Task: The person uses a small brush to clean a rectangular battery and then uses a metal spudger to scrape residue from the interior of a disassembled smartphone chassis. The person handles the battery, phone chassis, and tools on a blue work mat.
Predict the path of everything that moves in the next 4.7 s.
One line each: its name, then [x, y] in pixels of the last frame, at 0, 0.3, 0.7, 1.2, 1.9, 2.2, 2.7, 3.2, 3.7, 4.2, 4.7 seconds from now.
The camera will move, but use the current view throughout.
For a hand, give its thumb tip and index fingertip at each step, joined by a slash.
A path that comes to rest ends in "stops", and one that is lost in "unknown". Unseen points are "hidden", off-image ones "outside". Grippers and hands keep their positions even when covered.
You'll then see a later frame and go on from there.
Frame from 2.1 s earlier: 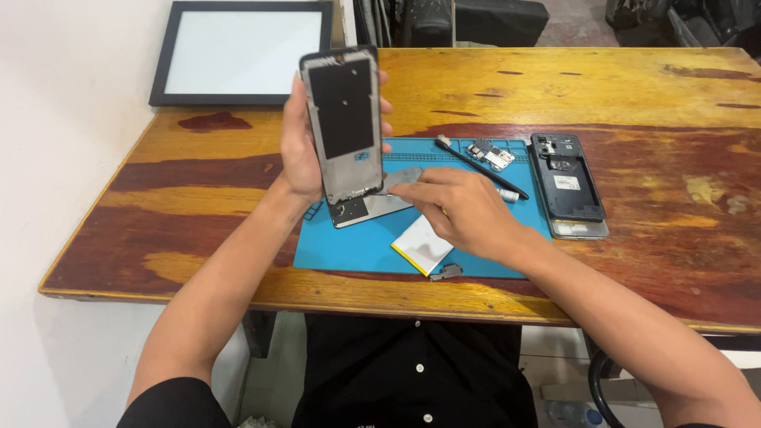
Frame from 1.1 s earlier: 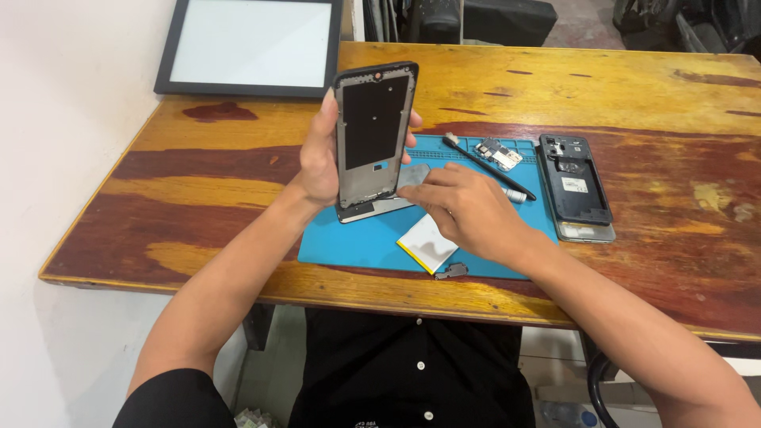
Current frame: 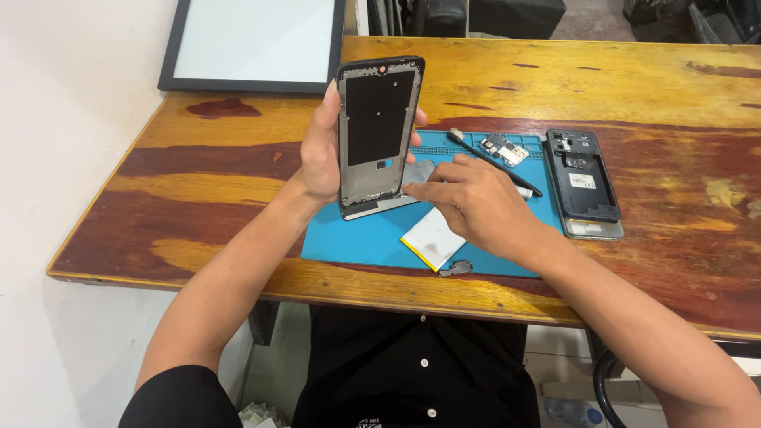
black and silver phone chassis: [377, 131] [380, 134] [396, 140] [417, 167] [424, 183] [421, 179] [387, 141] [377, 135] [373, 124] [380, 131] [387, 136]
metal spudger: [398, 193] [400, 194] [384, 221] [443, 136] [431, 150] [420, 157] [381, 211] [389, 209] [396, 208] [392, 211] [401, 205]
left hand: [328, 90]/[406, 90] [333, 92]/[408, 91] [360, 92]/[428, 100] [383, 119]/[448, 123] [399, 135]/[459, 157] [396, 120]/[460, 153] [331, 87]/[420, 83] [321, 76]/[409, 74] [325, 100]/[397, 78] [333, 106]/[405, 81] [347, 100]/[417, 88]
right hand: [432, 202]/[408, 189] [436, 203]/[410, 190] [429, 218]/[396, 207] [444, 154]/[447, 125] [437, 169]/[435, 142] [429, 181]/[420, 151] [400, 232]/[379, 212] [436, 228]/[405, 220] [425, 219]/[408, 205] [421, 220]/[399, 207] [425, 209]/[412, 200]

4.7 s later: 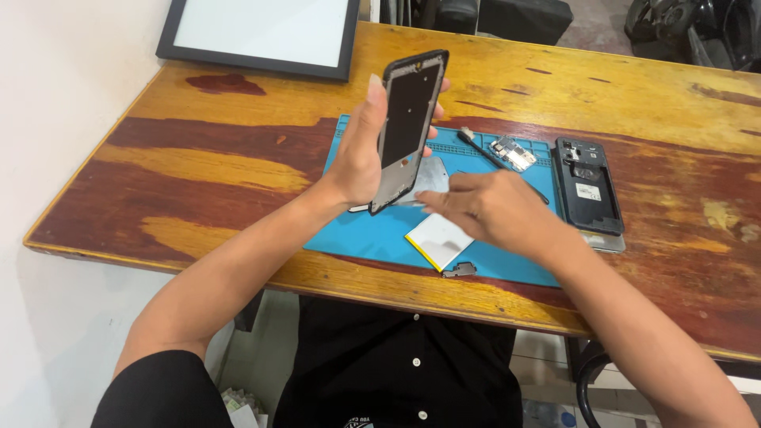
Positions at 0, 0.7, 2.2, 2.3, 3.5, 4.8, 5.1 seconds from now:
black and silver phone chassis: [407, 131] [407, 141] [413, 166] [413, 166] [416, 166] [412, 159] [410, 151]
metal spudger: [410, 203] [478, 136] [464, 122] [464, 124] [467, 123] [439, 149] [439, 149]
left hand: [373, 90]/[440, 85] [377, 79]/[428, 71] [374, 77]/[454, 80] [375, 79]/[452, 81] [385, 92]/[453, 84] [388, 107]/[414, 76] [381, 104]/[412, 70]
right hand: [434, 209]/[421, 198] [490, 148]/[493, 133] [478, 144]/[473, 127] [476, 146]/[473, 130] [479, 142]/[472, 133] [447, 166]/[445, 171] [449, 164]/[447, 167]

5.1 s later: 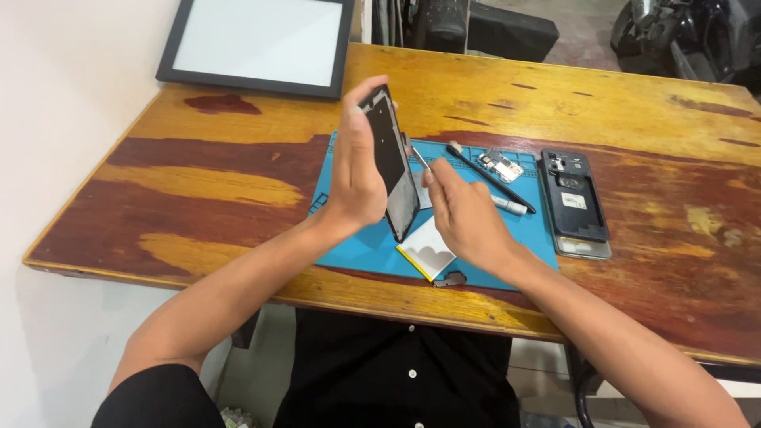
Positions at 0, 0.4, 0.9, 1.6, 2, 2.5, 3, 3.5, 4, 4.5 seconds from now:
black and silver phone chassis: [391, 163] [378, 155] [346, 132] [334, 123] [335, 124] [351, 137] [368, 153] [346, 132] [343, 131] [367, 151]
left hand: [361, 120]/[390, 87] [327, 121]/[363, 81] [273, 99]/[315, 49] [260, 94]/[300, 43] [262, 95]/[304, 43] [286, 101]/[329, 58] [306, 111]/[350, 77] [275, 96]/[316, 49] [276, 94]/[316, 49] [308, 109]/[349, 73]
right hand: [431, 174]/[429, 177] [430, 170]/[424, 175] [425, 178]/[416, 176] [424, 180]/[414, 177] [424, 180]/[416, 178] [422, 182]/[419, 181] [421, 178]/[424, 182] [423, 178]/[420, 177] stops

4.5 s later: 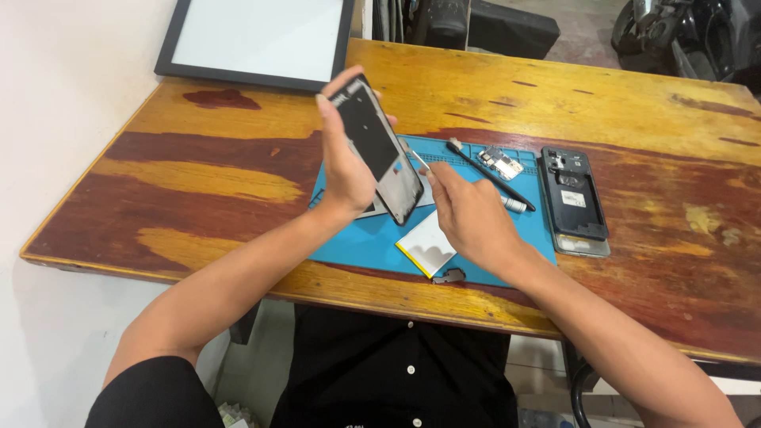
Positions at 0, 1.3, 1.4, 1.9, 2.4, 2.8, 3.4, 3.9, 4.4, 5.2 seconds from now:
black and silver phone chassis: [376, 149] [396, 172] [395, 170] [406, 185] [399, 170] [368, 138] [332, 112] [399, 155] [407, 165] [410, 169]
metal spudger: [420, 160] [419, 157] [418, 157] [428, 145] [424, 151] [413, 163] [421, 162] [434, 151] [419, 165] [418, 166]
left hand: [320, 106]/[361, 71] [354, 132]/[388, 106] [352, 132]/[384, 104] [373, 147]/[404, 115] [361, 135]/[395, 100] [319, 110]/[354, 68] [236, 72]/[324, 56] [361, 112]/[419, 86] [372, 142]/[432, 103] [376, 138]/[437, 109]
right hand: [430, 182]/[424, 173] [425, 172]/[422, 175] [425, 175]/[422, 177] [434, 164]/[427, 160] [431, 171]/[432, 172] [421, 183]/[420, 180] [429, 178]/[431, 183] [442, 173]/[434, 184] [428, 185]/[419, 198] [427, 189]/[420, 198]

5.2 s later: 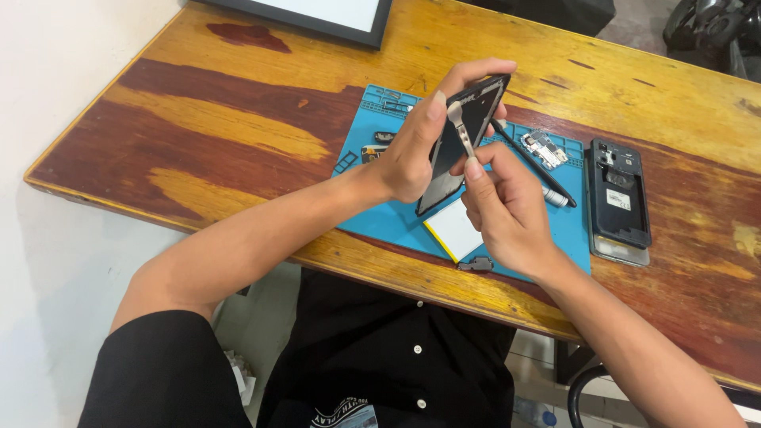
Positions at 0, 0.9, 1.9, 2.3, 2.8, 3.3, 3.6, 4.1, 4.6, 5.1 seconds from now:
black and silver phone chassis: [461, 143] [468, 157] [463, 162] [463, 162] [461, 160] [458, 163] stops
metal spudger: [465, 140] [468, 135] [466, 142] [465, 140] [462, 145] [449, 128] stops
left hand: [433, 101]/[502, 76] [432, 86]/[512, 90] [428, 90]/[514, 97] [431, 91]/[506, 87] [424, 99]/[495, 93] [415, 100]/[489, 135] [420, 101]/[493, 135] [415, 102]/[494, 115] [416, 104]/[493, 109] [429, 103]/[501, 114]
right hand: [472, 167]/[460, 177] [472, 163]/[462, 173] [476, 167]/[455, 176] [471, 167]/[456, 172] [470, 167]/[463, 117] [467, 166]/[461, 121] [468, 163]/[466, 122] stops

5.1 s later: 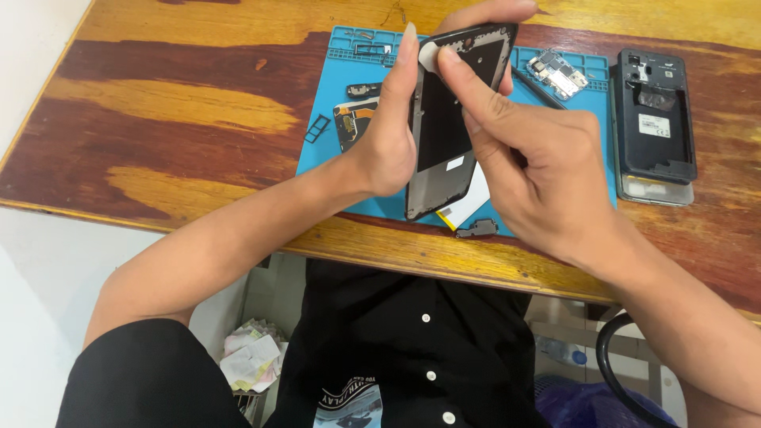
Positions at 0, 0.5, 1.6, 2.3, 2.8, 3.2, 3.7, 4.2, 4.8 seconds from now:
black and silver phone chassis: [452, 121] [447, 128] [433, 110] [415, 83] [417, 97] [418, 95] [413, 97] [444, 101] [446, 97]
metal spudger: [436, 68] [442, 66] [404, 104] [380, 140] [409, 187] [415, 181] [434, 182] [486, 0] outside
left hand: [397, 38]/[503, 37] [419, 30]/[523, 56] [397, 6]/[510, 24] outside/[457, 25] outside/[486, 23] outside/[493, 33] outside/[482, 30] outside outside
right hand: [471, 119]/[452, 62] [494, 121]/[457, 62] [474, 162]/[421, 98] [445, 186]/[393, 135] [439, 209]/[365, 183] [444, 192]/[375, 180] [464, 209]/[400, 186] [519, 64]/outside [528, 57]/outside

